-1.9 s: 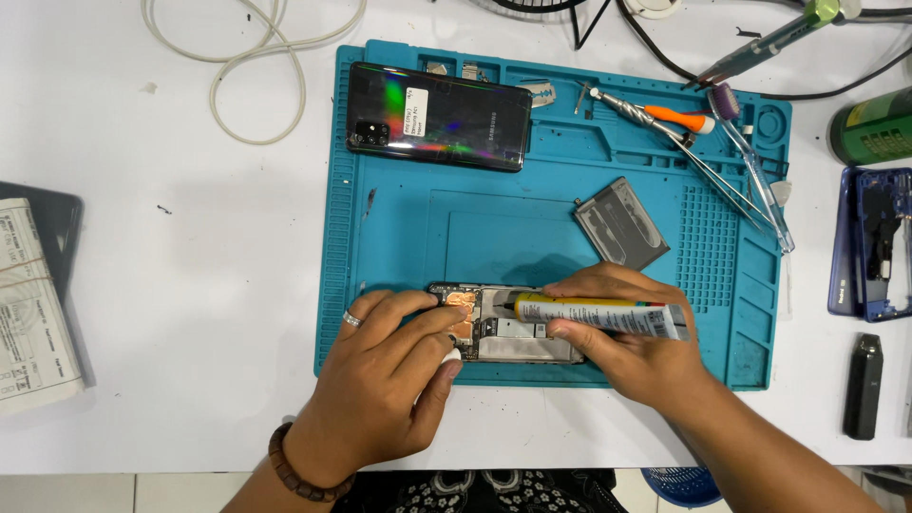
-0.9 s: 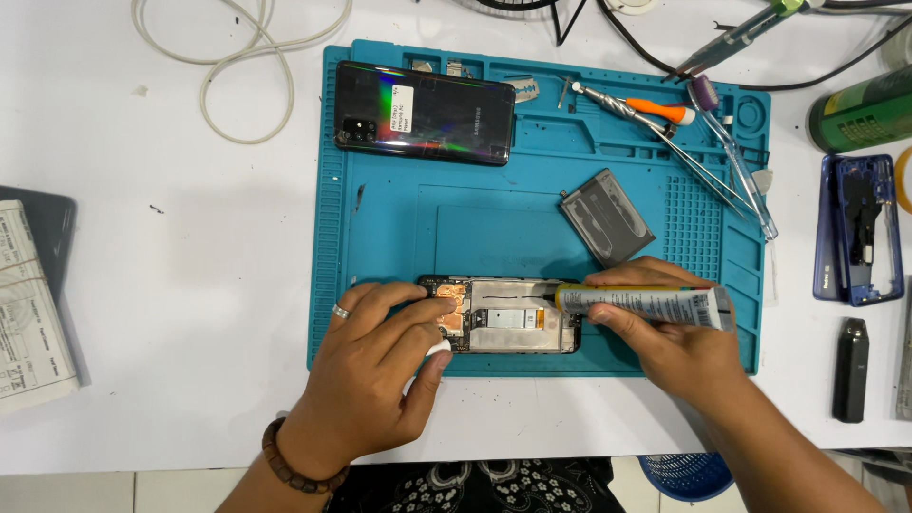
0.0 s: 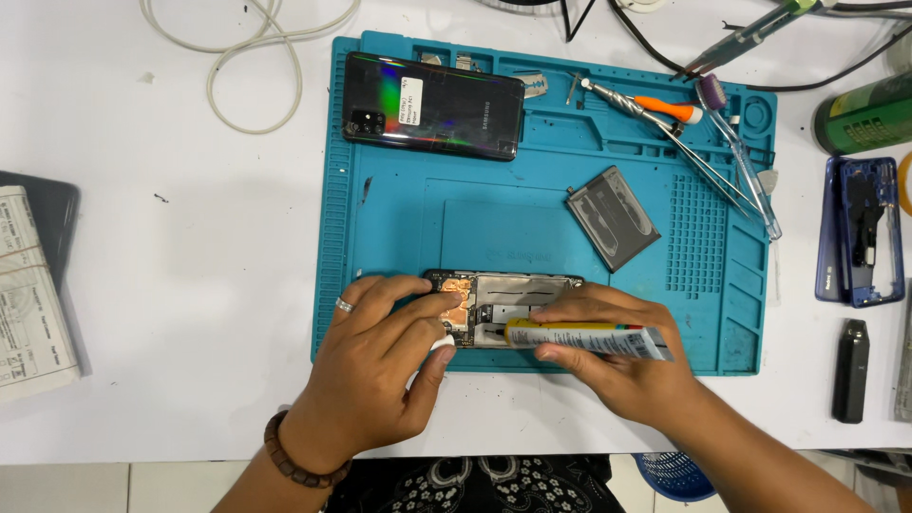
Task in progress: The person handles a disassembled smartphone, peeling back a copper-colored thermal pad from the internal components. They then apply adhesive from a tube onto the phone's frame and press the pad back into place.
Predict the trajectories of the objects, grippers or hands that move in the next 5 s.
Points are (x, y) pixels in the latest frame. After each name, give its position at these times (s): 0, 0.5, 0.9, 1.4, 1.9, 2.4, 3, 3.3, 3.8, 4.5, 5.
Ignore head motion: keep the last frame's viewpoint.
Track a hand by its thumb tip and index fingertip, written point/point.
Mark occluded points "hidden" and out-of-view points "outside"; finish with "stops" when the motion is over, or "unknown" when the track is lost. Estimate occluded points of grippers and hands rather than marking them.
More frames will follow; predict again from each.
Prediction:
T-7000 adhesive tube: (587, 338) (628, 340) (654, 344) (673, 340) (653, 338) (656, 342) (649, 303) (594, 287) (619, 289) (659, 331) (598, 349)
small white tube cap: (442, 343) (443, 344) (442, 346) (530, 381) (524, 380) (521, 381) (416, 346) (426, 342) stops
left hand: (445, 344)/(442, 341) (448, 345)/(445, 344) (448, 347)/(442, 348) (536, 386)/(537, 373) (532, 386)/(531, 375) (531, 385)/(529, 375) (417, 350)/(419, 349) (427, 343)/(428, 345) stops
right hand: (540, 354)/(536, 314) (578, 348)/(574, 316) (605, 351)/(599, 316) (630, 373)/(617, 326) (618, 367)/(590, 331) (612, 371)/(593, 335) (582, 312)/(580, 273) (538, 300)/(538, 267) (563, 298)/(560, 270) (584, 341)/(585, 306) (538, 361)/(537, 326)

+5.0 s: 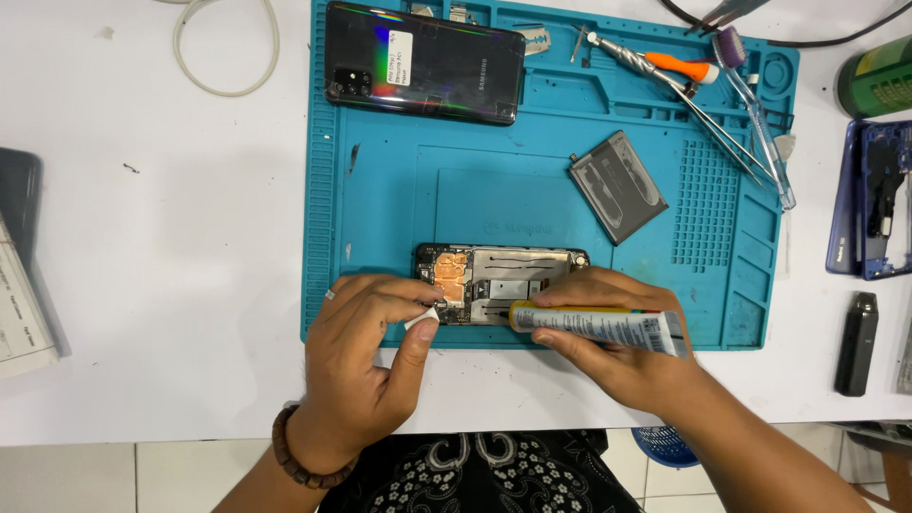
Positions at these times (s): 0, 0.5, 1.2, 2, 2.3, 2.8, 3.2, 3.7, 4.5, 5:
T-7000 adhesive tube: (598, 325) (645, 328) (649, 309) (650, 314) (657, 319) (681, 359) (663, 349) (687, 352) (754, 249) (754, 249)
small white tube cap: (422, 318) (425, 320) (512, 366) (514, 364) (514, 364) (535, 368) (548, 393) (554, 371) hidden hidden
disassembled smartphone with copper pad: (500, 286) (500, 286) (500, 286) (500, 286) (500, 286) (500, 286) (500, 286) (500, 286) (506, 292) (520, 264)
left hand: (424, 317)/(423, 322) (429, 320)/(428, 320) (526, 377)/(528, 361) (529, 377)/(528, 362) (529, 375)/(527, 363) (553, 409)/(521, 312) (568, 410)/(543, 395) (555, 425)/(538, 351) (459, 307)/(462, 229) (533, 239)/(546, 155)
right hand: (536, 337)/(535, 301) (585, 336)/(585, 301) (619, 347)/(589, 300) (612, 354)/(584, 308) (609, 359)/(591, 311) (585, 396)/(598, 340) (597, 398)/(578, 347) (620, 373)/(616, 334) (743, 286)/(810, 255) (596, 259)/(558, 243)

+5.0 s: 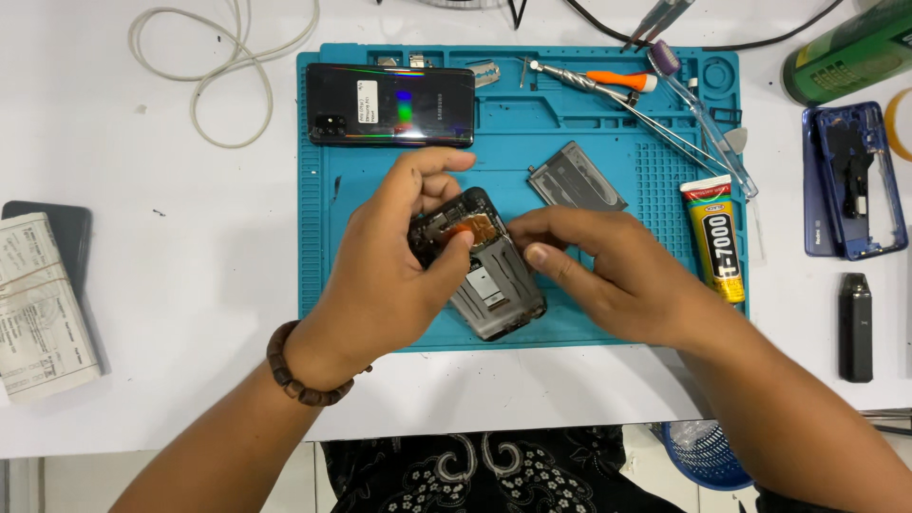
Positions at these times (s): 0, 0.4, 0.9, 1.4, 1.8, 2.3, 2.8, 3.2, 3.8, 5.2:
disassembled smartphone with copper pad: (479, 265) (492, 249) (496, 246) (496, 248) (518, 243) (496, 248) (500, 249) (501, 250) (515, 245) (528, 241)
left hand: (466, 235)/(470, 164) (495, 221)/(485, 166) (500, 236)/(495, 201) (502, 244)/(498, 208) (506, 246)/(503, 219) (500, 243)/(495, 207) (502, 247)/(496, 212) (502, 247)/(498, 216) (507, 250)/(502, 219) (510, 248)/(509, 223)
right hand: (531, 250)/(503, 241) (542, 235)/(523, 242) (538, 239)/(521, 241) (541, 242)/(524, 241) (541, 246)/(535, 247) (539, 246)/(527, 242) (537, 247)/(527, 243) (537, 246)/(527, 244) (539, 243)/(531, 245) (535, 248)/(531, 253)

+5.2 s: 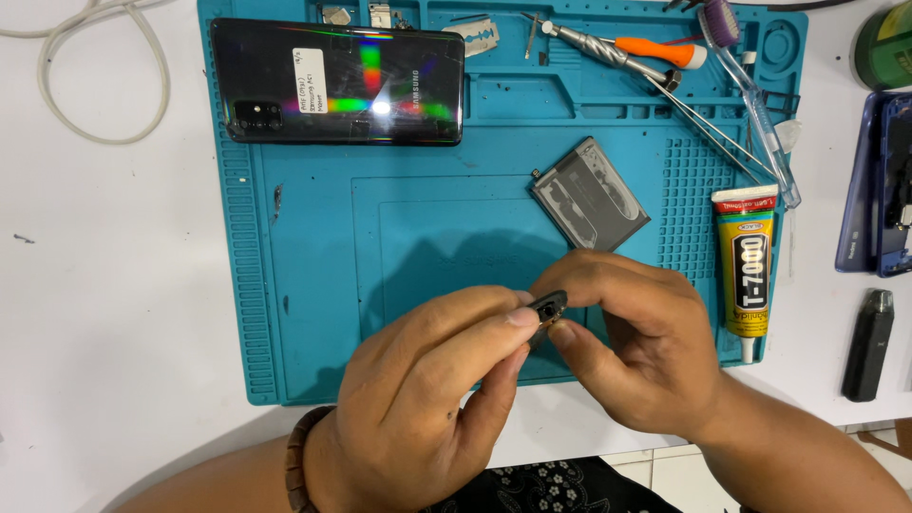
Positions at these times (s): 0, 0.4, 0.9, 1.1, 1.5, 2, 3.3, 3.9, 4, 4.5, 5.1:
disassembled smartphone with copper pad: (540, 319) (542, 319) (500, 325) (476, 314) (473, 315) (459, 307) (461, 311) (465, 313) (464, 318) (467, 321) (469, 324)
left hand: (520, 344)/(521, 316) (519, 346)/(523, 316) (504, 333)/(501, 286) (476, 297)/(455, 224) (468, 281)/(447, 208) (455, 269)/(419, 192) (463, 277)/(440, 199) (469, 285)/(451, 210) (473, 288)/(457, 214) (478, 290)/(466, 223) (486, 298)/(476, 233)
right hand: (547, 319)/(539, 319) (548, 319)/(540, 320) (549, 309)/(530, 303) (550, 301)/(521, 288) (543, 310)/(527, 307) (532, 327)/(526, 327) (528, 332)/(531, 332) (527, 325)/(532, 328) (526, 327)/(525, 319) (530, 332)/(531, 323) (531, 328)/(532, 323)

